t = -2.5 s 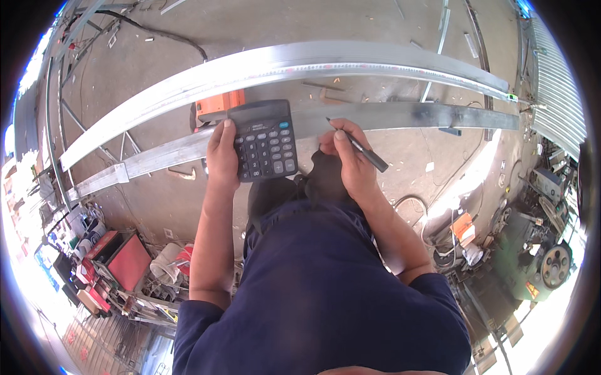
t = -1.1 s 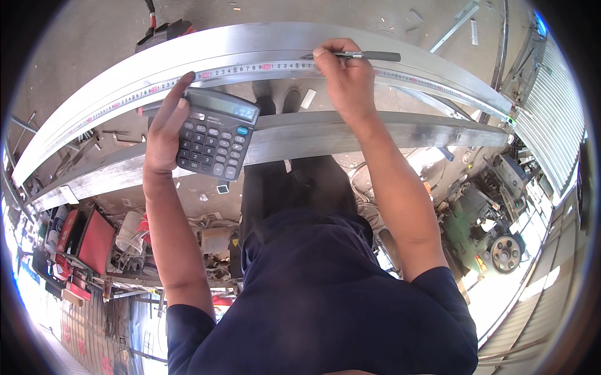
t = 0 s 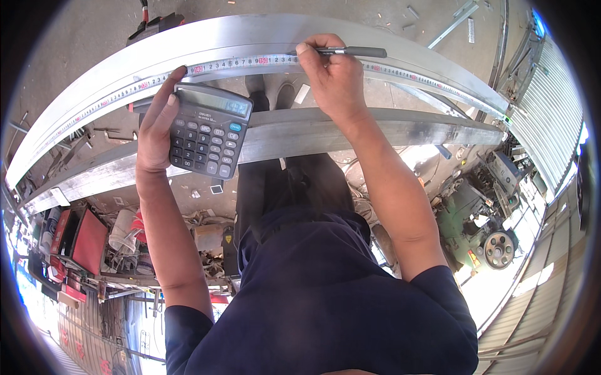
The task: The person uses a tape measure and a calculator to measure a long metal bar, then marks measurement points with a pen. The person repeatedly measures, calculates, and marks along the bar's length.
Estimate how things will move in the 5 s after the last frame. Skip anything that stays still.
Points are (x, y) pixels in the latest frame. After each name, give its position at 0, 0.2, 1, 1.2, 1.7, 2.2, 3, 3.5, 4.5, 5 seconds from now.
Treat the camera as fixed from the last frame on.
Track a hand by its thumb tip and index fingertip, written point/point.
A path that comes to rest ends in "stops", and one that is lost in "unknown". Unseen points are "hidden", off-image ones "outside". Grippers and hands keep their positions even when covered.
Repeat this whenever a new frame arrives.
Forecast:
black desk calculator: (208, 131) (210, 131) (210, 131) (210, 130) (211, 130) (236, 130) (270, 132) (273, 123) stops
black pen: (342, 52) (341, 51) (342, 50) (343, 50) (349, 49) (341, 154) (369, 163) (388, 140) (384, 57) (388, 59)
left hand: (172, 96)/(183, 73) (172, 96)/(183, 73) (173, 96)/(184, 72) (173, 95)/(184, 72) (174, 95)/(183, 70) (187, 103)/(208, 94) (223, 104)/(238, 92) (238, 90)/(245, 78) (239, 81)/(243, 65) (240, 77)/(243, 63)
right hand: (299, 49)/(305, 51) (298, 49)/(303, 52) (299, 47)/(306, 52) (299, 48)/(307, 52) (308, 43)/(311, 45) (299, 151)/(306, 127) (342, 154)/(346, 132) (370, 124)/(359, 109) (350, 48)/(350, 52) (356, 49)/(356, 54)

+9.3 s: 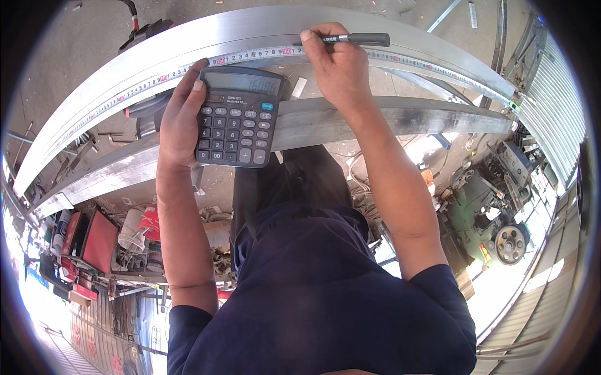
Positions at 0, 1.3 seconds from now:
black desk calculator: (238, 117) (258, 130)
black pen: (344, 39) (342, 171)
left hand: (199, 81)/(210, 64) (205, 108)/(224, 94)
right hand: (303, 36)/(309, 40) (297, 170)/(310, 143)

